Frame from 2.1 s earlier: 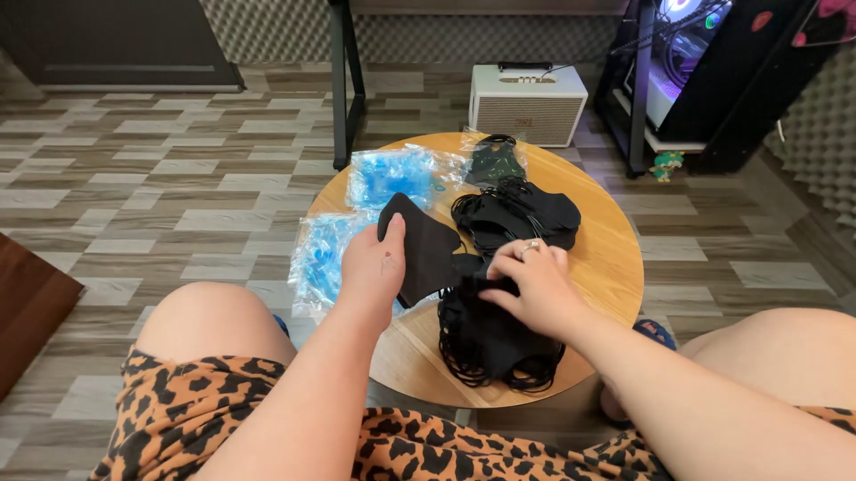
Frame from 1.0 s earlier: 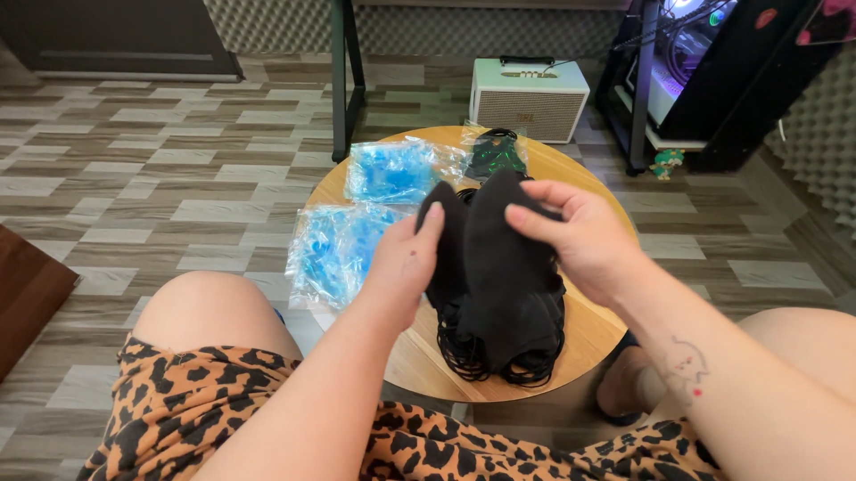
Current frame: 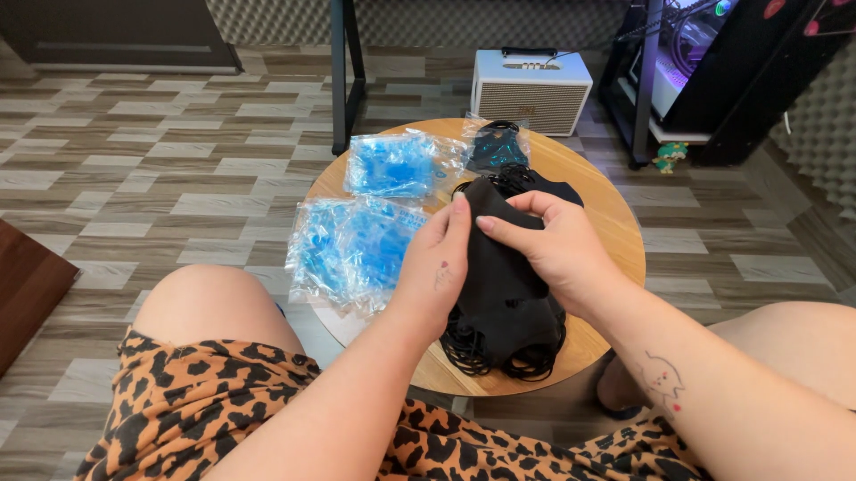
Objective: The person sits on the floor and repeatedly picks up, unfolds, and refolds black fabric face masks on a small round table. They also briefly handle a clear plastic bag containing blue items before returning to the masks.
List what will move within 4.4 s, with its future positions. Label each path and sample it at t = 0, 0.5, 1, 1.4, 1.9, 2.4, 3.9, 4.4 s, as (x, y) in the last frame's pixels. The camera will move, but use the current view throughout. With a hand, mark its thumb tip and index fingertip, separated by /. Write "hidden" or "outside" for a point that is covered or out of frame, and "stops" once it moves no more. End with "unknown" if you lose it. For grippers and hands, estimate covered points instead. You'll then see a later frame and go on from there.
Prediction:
stack of black face masks: (490, 251) (491, 253) (492, 262) (498, 273) (495, 274) (484, 258) (400, 241) (425, 233)
black face mask: hidden hidden hidden hidden hidden hidden (508, 287) (546, 211)
left hand: (468, 192)/(483, 201) (450, 197)/(444, 170) (470, 206)/(478, 178) (450, 173)/(487, 181) (435, 180)/(483, 189) (482, 209)/(489, 211) (383, 203)/(370, 208) (412, 195)/(408, 192)
right hand: (480, 224)/(493, 213) (478, 219)/(478, 210) (479, 224)/(477, 206) (495, 231)/(480, 226) (486, 226)/(478, 234) (484, 218)/(479, 228) (534, 286)/(555, 273) (568, 160)/(565, 152)

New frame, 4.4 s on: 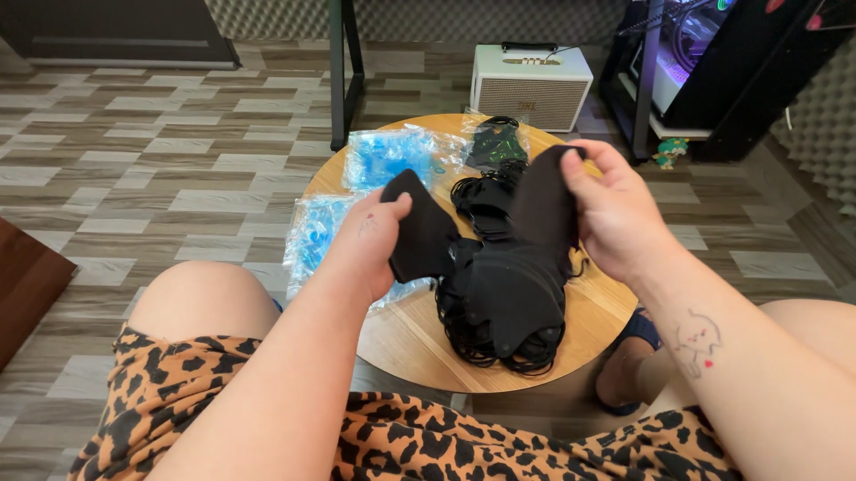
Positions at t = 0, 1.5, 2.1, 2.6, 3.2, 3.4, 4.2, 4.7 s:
stack of black face masks: (423, 230) (475, 240) (420, 220) (402, 239) (404, 237) (407, 239) stops
left hand: (410, 191)/(406, 188) (458, 184)/(467, 180) (404, 166)/(409, 170) (373, 196)/(367, 204) (376, 196)/(370, 205) (382, 200)/(376, 208) stops
right hand: (569, 156)/(565, 147) (486, 200)/(492, 220) (511, 237)/(515, 252) (520, 303)/(551, 279) (510, 288)/(554, 276) (520, 297)/(550, 287) (503, 292)/(498, 246) (498, 284)/(495, 259)

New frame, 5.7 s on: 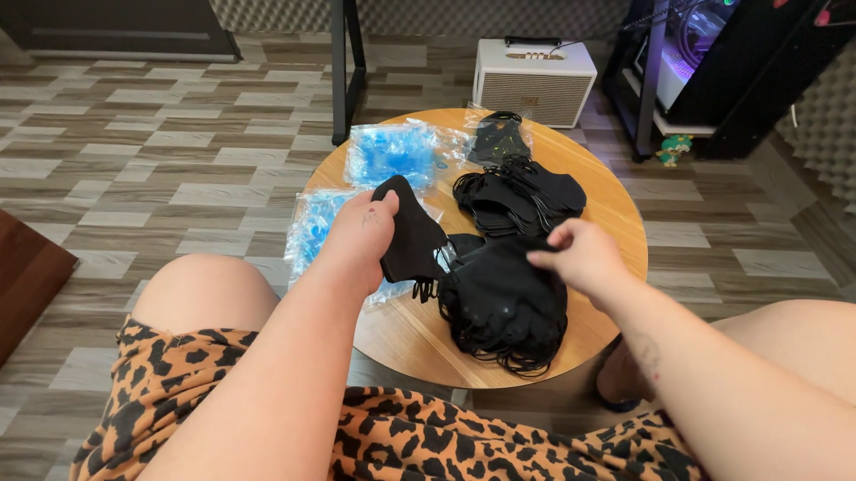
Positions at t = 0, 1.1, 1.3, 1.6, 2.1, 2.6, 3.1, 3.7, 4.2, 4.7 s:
stack of black face masks: (411, 234) (475, 241) (477, 242) (485, 248) (486, 243) (400, 218) (413, 224) (414, 223) (410, 224) (433, 225)
black face mask: (511, 278) (491, 237) (492, 238) hidden hidden hidden hidden hidden hidden hidden
black face mask: hidden hidden hidden hidden hidden (492, 284) (492, 284) (492, 284) (503, 280) (534, 207)
left hand: (387, 196)/(381, 202) (450, 185)/(486, 197) (447, 183)/(491, 200) (478, 189)/(494, 200) (473, 188)/(481, 191) (370, 177)/(372, 184) (378, 181)/(372, 189) (380, 179)/(373, 186) (378, 179)/(374, 187) (414, 174)/(412, 180)
right hand: (531, 263)/(551, 250) (483, 195)/(511, 194) (484, 197)/(513, 198) (485, 200)/(515, 202) (472, 199)/(480, 196) (509, 250)/(506, 239) (499, 265)/(504, 233) (502, 287)/(540, 257) (521, 278)/(545, 261) (533, 164)/(542, 162)

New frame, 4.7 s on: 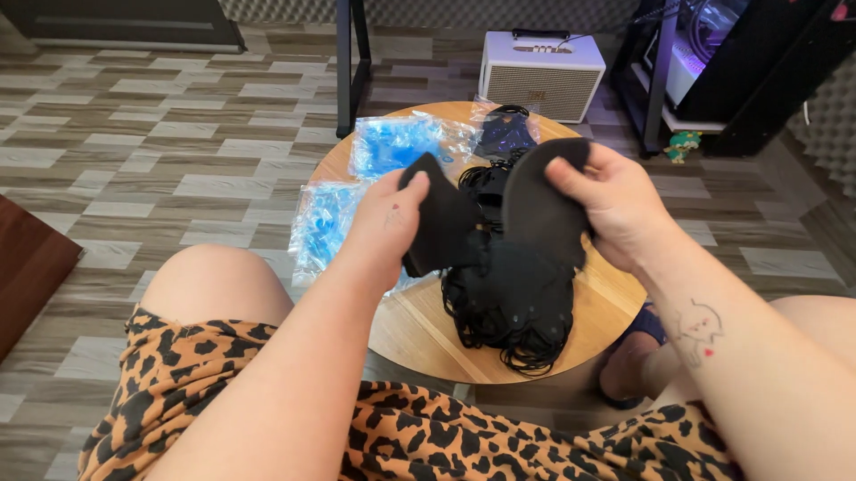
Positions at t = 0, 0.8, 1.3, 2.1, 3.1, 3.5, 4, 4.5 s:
stack of black face masks: (440, 220) (492, 232) (502, 238) (497, 241) (505, 202) (492, 209) (510, 169) (517, 166)
black face mask: (543, 203) (510, 229) hidden hidden hidden hidden hidden hidden
left hand: (422, 169)/(419, 175) (462, 167)/(506, 182) (477, 178)/(505, 180) (461, 161)/(473, 154) (530, 218)/(479, 154) (480, 142)/(475, 155) (505, 176)/(521, 153) (528, 177)/(532, 156)
right hand: (543, 160)/(552, 158) (496, 181)/(516, 158) (494, 172)/(495, 167) (498, 200)/(489, 202) (528, 179)/(519, 191) (513, 182)/(506, 188) (515, 172)/(505, 163) (512, 174)/(514, 157)

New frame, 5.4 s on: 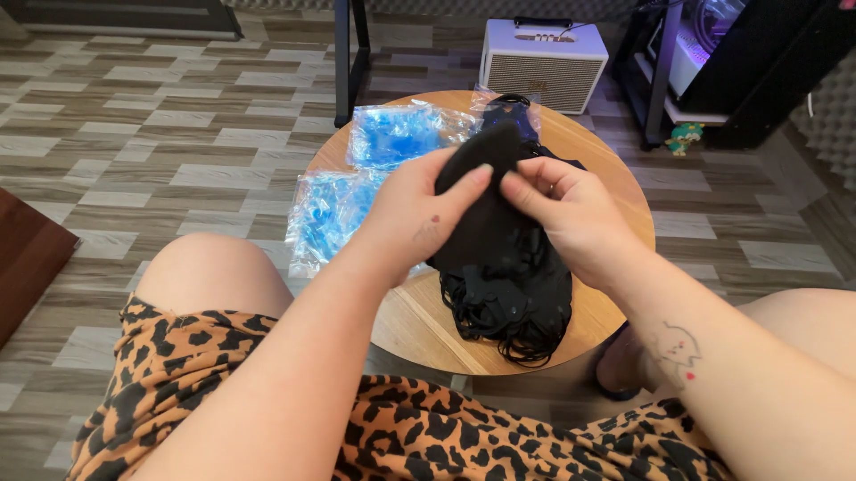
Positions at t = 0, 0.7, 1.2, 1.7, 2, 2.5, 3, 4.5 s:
stack of black face masks: (481, 200) (406, 186) (419, 194) (487, 215) (488, 218) (496, 222) (500, 233) (447, 199)
black face mask: hidden (505, 271) (551, 171) (501, 212) (498, 215) hidden hidden hidden
left hand: (497, 172)/(491, 172) (383, 150)/(387, 164) (409, 164)/(408, 179) (454, 137)/(486, 172) (476, 151)/(477, 165) (473, 154)/(467, 168) (492, 173)/(501, 195) (415, 150)/(415, 166)
right hand: (501, 178)/(503, 175) (520, 282)/(545, 251) (572, 135)/(563, 129) (496, 174)/(502, 177) (495, 183)/(518, 190) (496, 178)/(520, 196) (493, 180)/(512, 199) (545, 249)/(557, 238)

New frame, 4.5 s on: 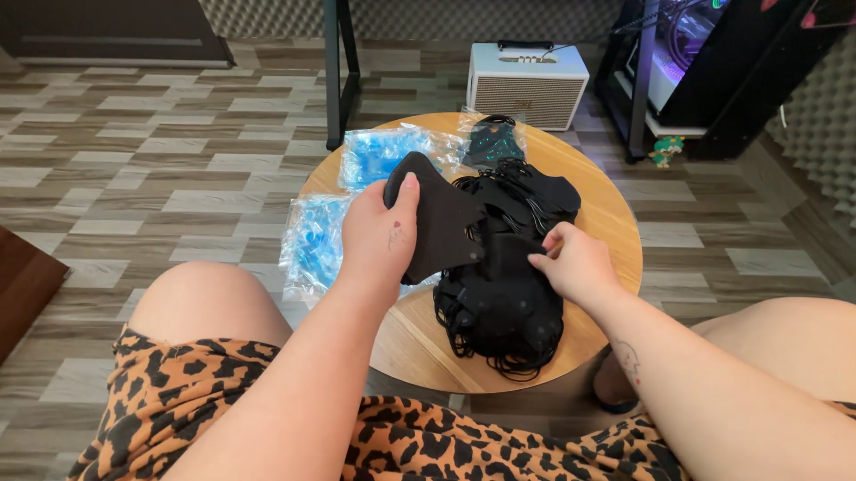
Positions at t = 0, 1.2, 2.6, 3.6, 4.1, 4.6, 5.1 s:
stack of black face masks: (436, 220) (444, 227) (490, 276) (493, 225) (503, 249) (513, 233) (509, 233)
black face mask: (515, 278) (500, 247) hidden hidden hidden hidden hidden
left hand: (404, 176)/(405, 190) (450, 189)/(449, 212) (464, 167)/(483, 193) (477, 192)/(478, 191) (449, 271)/(421, 281) (413, 297)/(416, 287) (416, 326)/(399, 285)
right hand: (534, 265)/(546, 254) (495, 183)/(507, 186) (475, 226)/(477, 243) (498, 193)/(499, 219) (507, 225)/(512, 234) (516, 215)/(520, 223) (513, 216)/(516, 223)

